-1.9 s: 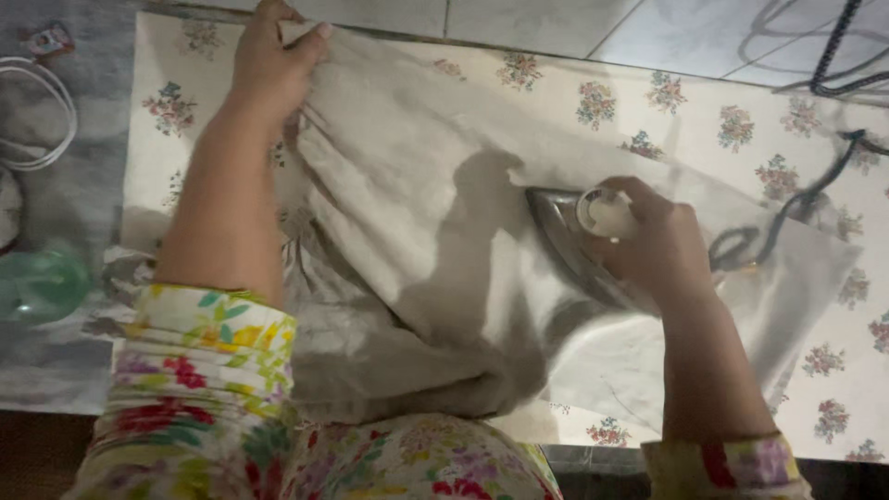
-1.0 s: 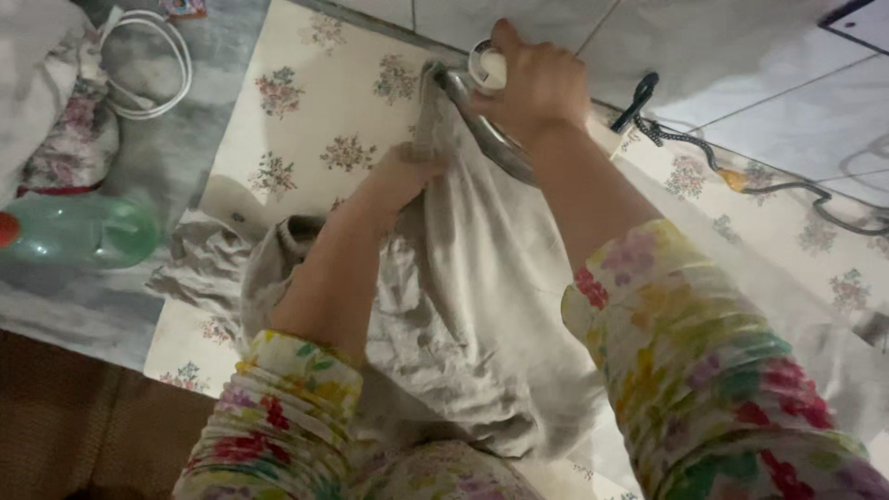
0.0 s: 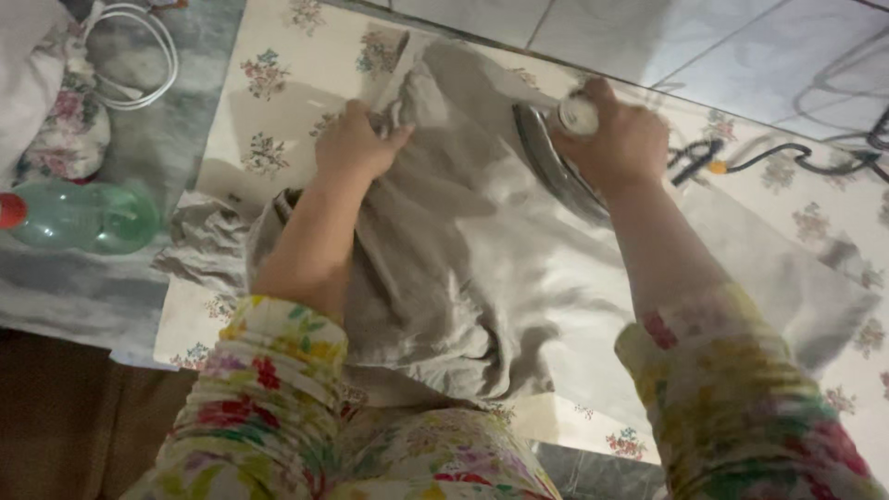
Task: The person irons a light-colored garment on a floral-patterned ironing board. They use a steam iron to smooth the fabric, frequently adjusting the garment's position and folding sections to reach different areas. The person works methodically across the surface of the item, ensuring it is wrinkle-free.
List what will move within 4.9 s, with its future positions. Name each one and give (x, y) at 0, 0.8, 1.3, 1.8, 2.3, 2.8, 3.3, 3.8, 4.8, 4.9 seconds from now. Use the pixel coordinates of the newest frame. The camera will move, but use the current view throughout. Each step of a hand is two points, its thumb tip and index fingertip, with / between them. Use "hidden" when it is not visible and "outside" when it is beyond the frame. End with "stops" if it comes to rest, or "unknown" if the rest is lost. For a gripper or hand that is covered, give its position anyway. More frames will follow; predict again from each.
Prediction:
steam iron: (583, 164) (542, 160) (542, 154) (567, 178) (543, 188) (530, 209) (538, 222) (491, 178) (551, 202) (581, 200)
light grey garment: (486, 250) (522, 258) (516, 244) (507, 247) (498, 260) (496, 268) (474, 257) (518, 267) (563, 283) (581, 272)
left hand: (407, 131)/(365, 122) (407, 81)/(396, 64) (406, 97)/(393, 95) (398, 91)/(386, 97) (391, 99)/(380, 100) (389, 107)/(383, 104) (374, 86)/(363, 93) (376, 90)/(369, 94) (394, 99)/(371, 102) (400, 100)/(376, 96)
right hand: (549, 128)/(584, 100) (500, 144)/(536, 103) (504, 128)/(542, 95) (525, 152)/(565, 126) (503, 169)/(534, 131) (482, 197)/(520, 171) (487, 205)/(520, 176) (449, 174)/(479, 126) (530, 194)/(563, 144) (559, 189)/(595, 142)

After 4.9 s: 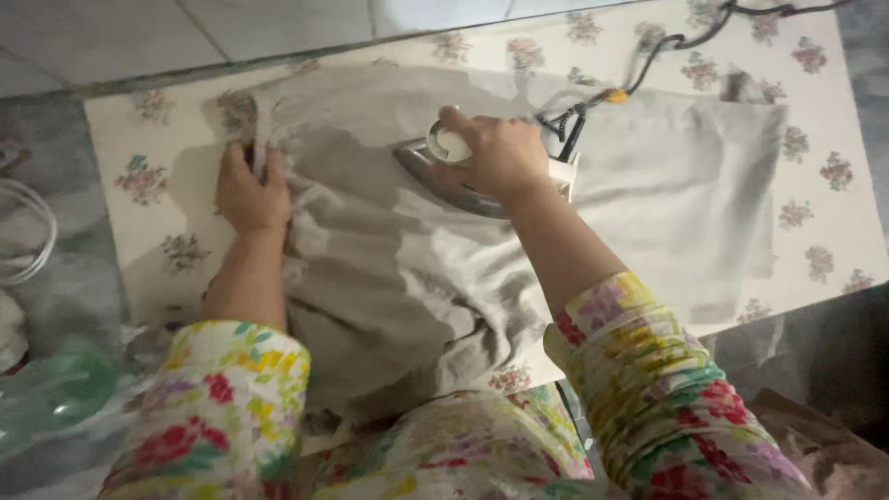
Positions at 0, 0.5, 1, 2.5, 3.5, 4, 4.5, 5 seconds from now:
steam iron: (479, 172) (608, 145) (610, 188) (796, 101) stops
light grey garment: (458, 236) (477, 241) (477, 241) (477, 241) (452, 212) (415, 231) (511, 280) hidden
left hand: (272, 148)/(250, 153) (422, 200)/(401, 169) (503, 203)/(491, 155) (619, 245)/(631, 188) (452, 282)/(445, 266) (454, 238)/(461, 228) (547, 125)/(547, 94) (747, 264)/(710, 216)
right hand: (433, 172)/(447, 120) (565, 121)/(590, 83) (559, 172)/(589, 130) (777, 216)/outside (483, 285)/(469, 253) (464, 251)/(452, 235) (576, 176)/(627, 87) (779, 182)/(756, 200)

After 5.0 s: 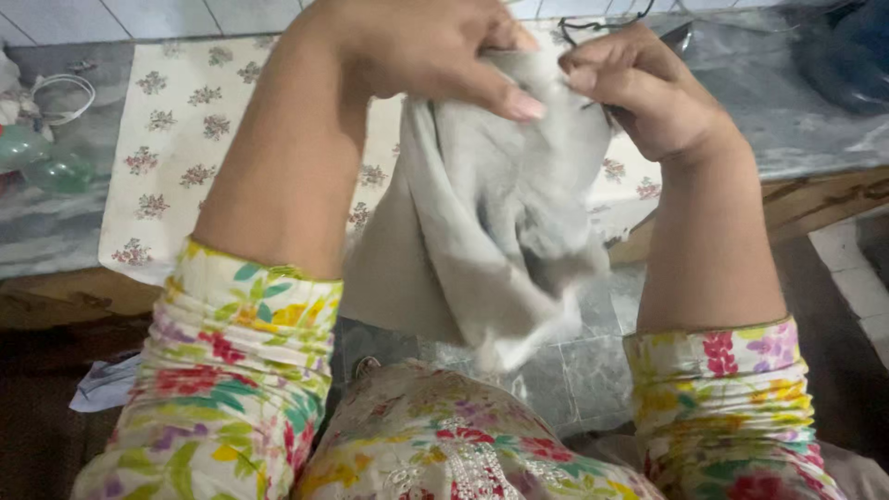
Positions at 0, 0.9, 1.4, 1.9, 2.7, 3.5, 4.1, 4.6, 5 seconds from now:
light grey garment: (486, 208) (428, 114) (332, 59) outside (323, 84) (322, 98) (334, 97) (320, 92) (308, 94)
left hand: (517, 121)/(524, 106) outside unknown
right hand: (578, 83)/(577, 108) (533, 167)/(533, 142) (533, 96)/(554, 58) (502, 36)/(510, 18) (560, 175)/(582, 143) (546, 125)/(548, 115) (537, 107)/(540, 103) (527, 140)/(527, 128) (520, 152)/(516, 147)

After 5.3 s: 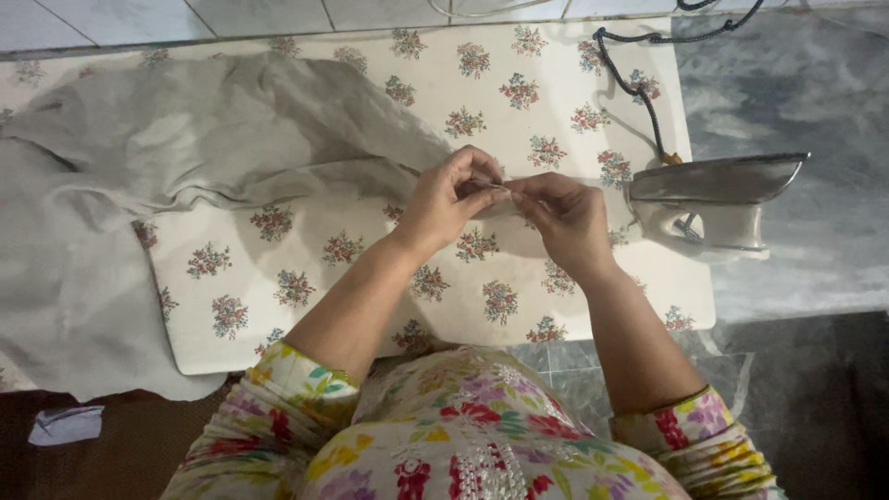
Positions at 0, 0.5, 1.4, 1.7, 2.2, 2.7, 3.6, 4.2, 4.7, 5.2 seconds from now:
light grey garment: (201, 153) (215, 160) (273, 166) (294, 155) (274, 159) (249, 164) (294, 163) (282, 135) (295, 168) (304, 181)
left hand: (504, 196)/(502, 176) (518, 144)/(515, 136) (542, 44)/(529, 38) (564, 76)/(559, 69) (511, 232)/(511, 204) (489, 239)/(498, 218) (286, 169)/(298, 144) (381, 154)/(407, 129) (395, 272)/(403, 261) (442, 279)/(419, 275)
right hand: (518, 199)/(513, 189) (513, 203)/(536, 175) (536, 283)/(545, 268) (546, 284)/(558, 279) (535, 254)/(543, 247) (563, 237)/(557, 222) (796, 201)/(790, 178) (742, 188)/(729, 172) (605, 264)/(599, 254) (602, 300)/(604, 285)

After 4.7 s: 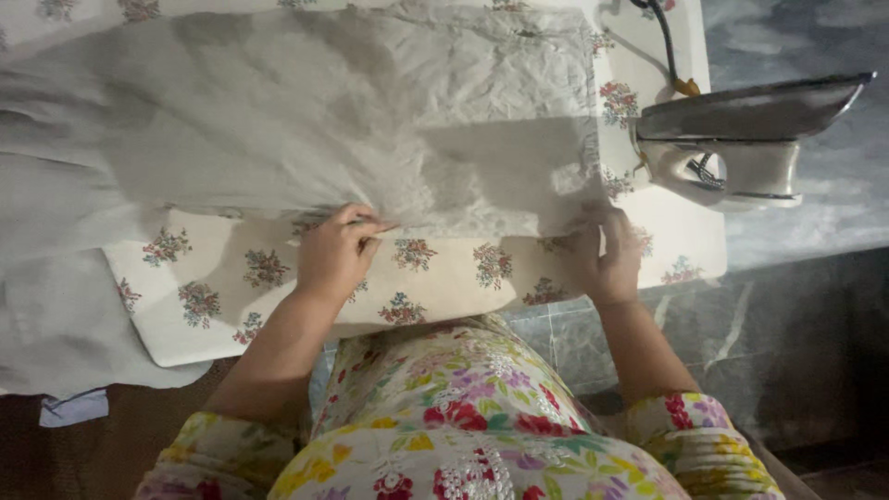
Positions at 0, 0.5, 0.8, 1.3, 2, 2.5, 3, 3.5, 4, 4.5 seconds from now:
light grey garment: (264, 132) (274, 146) (287, 145) (320, 141) (319, 137) (275, 126) (264, 105) (281, 116) (291, 124) (297, 132)
left hand: (378, 241)/(386, 230) (426, 246)/(402, 243) (528, 139)/(537, 119) (540, 74)/(552, 56) (553, 81)/(549, 71) (439, 28)/(432, 13) (439, 19)/outside (519, 46)/(534, 23) (536, 55)/(544, 42) (532, 96)/(542, 55)
right hand: (593, 224)/(587, 214) (591, 262)/(593, 247) (540, 220)/(545, 181) (540, 226)/(573, 177) (537, 230)/(571, 180) (554, 60)/(563, 20) (563, 38)/(559, 22) (560, 41)/(556, 26) (548, 95)/(548, 67) (541, 178)/(565, 150)

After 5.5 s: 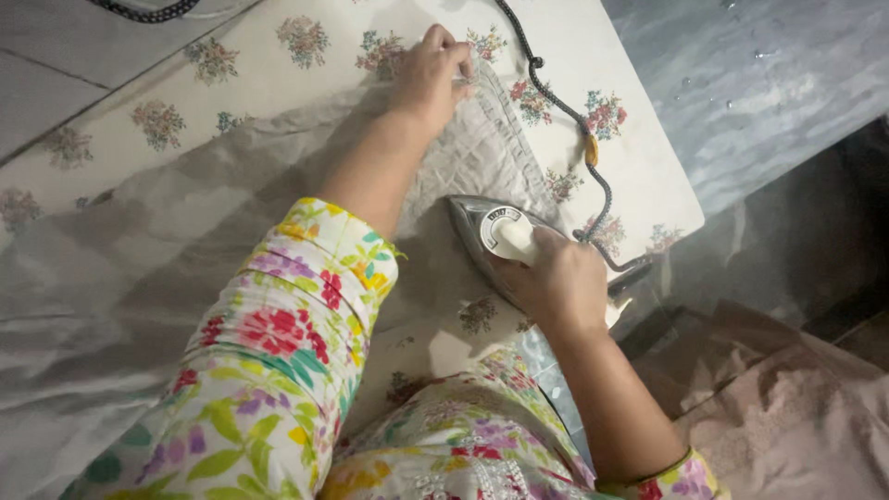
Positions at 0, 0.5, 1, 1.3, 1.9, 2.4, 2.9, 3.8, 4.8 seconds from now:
steam iron: (528, 257) (528, 182) (529, 216) (525, 217) (499, 144) (508, 81) (481, 88) (447, 85) (496, 41)
light grey garment: (236, 236) (226, 234) (227, 211) (217, 203) (188, 222) (180, 220) (159, 224) (138, 228) (122, 255)
left hand: (467, 95)/(462, 81) (468, 85)/(460, 71) (447, 62)/(455, 55) (454, 62)/(453, 30) (428, 45)/(425, 18) (388, 61)/(383, 48) (360, 56)/(345, 42) (316, 42)/(290, 53) (292, 73)/(251, 69)
right hand: (492, 256)/(532, 253) (498, 163)/(539, 169) (498, 200)/(539, 206) (496, 201)/(538, 214) (472, 116)/(513, 129) (470, 41)/(521, 49) (442, 60)/(495, 59) (406, 56)/(454, 56) (456, 42)/outside

